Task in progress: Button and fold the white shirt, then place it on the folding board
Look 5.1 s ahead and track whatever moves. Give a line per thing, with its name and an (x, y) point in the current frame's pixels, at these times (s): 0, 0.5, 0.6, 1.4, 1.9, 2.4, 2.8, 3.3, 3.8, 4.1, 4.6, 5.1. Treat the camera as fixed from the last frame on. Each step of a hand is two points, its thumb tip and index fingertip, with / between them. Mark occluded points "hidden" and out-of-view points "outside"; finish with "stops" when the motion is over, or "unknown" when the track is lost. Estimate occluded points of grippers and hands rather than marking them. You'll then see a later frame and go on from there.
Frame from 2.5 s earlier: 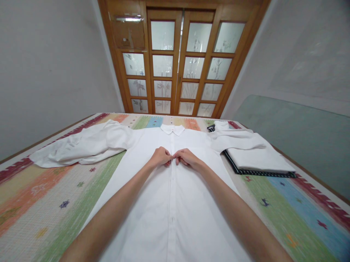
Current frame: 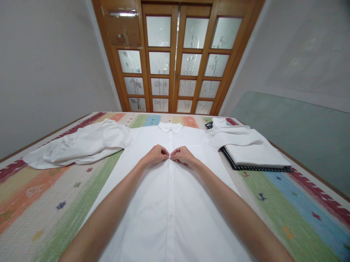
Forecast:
right hand: (170, 159)/(171, 158) (174, 155)/(172, 157) (174, 155)/(172, 157) (176, 155)/(172, 156) (172, 157)/(174, 159) stops

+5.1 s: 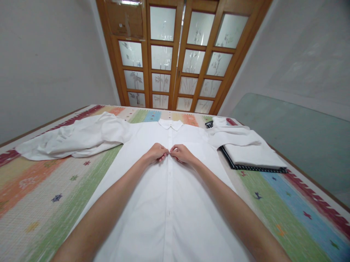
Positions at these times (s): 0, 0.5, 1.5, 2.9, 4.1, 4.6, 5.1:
left hand: (169, 154)/(166, 155) (167, 154)/(166, 155) (163, 149)/(163, 143) (165, 169)/(170, 157) (156, 174)/(166, 175) (163, 175)/(168, 175) (167, 175)/(169, 174)
right hand: (170, 154)/(171, 154) (171, 154)/(171, 154) (170, 158)/(169, 156) (171, 215)/(165, 184) (167, 175)/(171, 183) (171, 174)/(172, 179) (174, 175)/(174, 178)

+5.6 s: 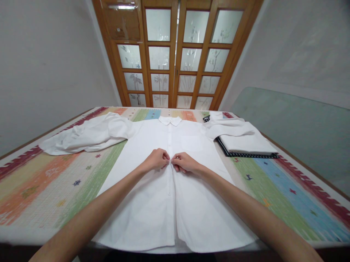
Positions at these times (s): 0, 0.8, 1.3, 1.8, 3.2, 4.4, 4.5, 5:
left hand: (166, 162)/(170, 162) (166, 164)/(169, 169) (168, 164)/(166, 168) (166, 164)/(169, 166) (168, 165)/(162, 172) (168, 164)/(167, 167) stops

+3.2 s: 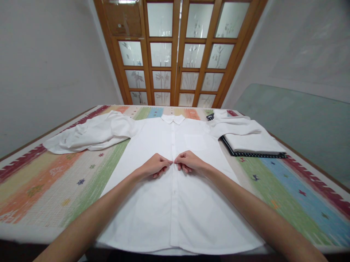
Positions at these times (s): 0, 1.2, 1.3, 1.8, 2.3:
left hand: (172, 165)/(166, 172) (172, 164)/(171, 167) (172, 163)/(171, 167) (173, 164)/(169, 167) (173, 163)/(168, 166)

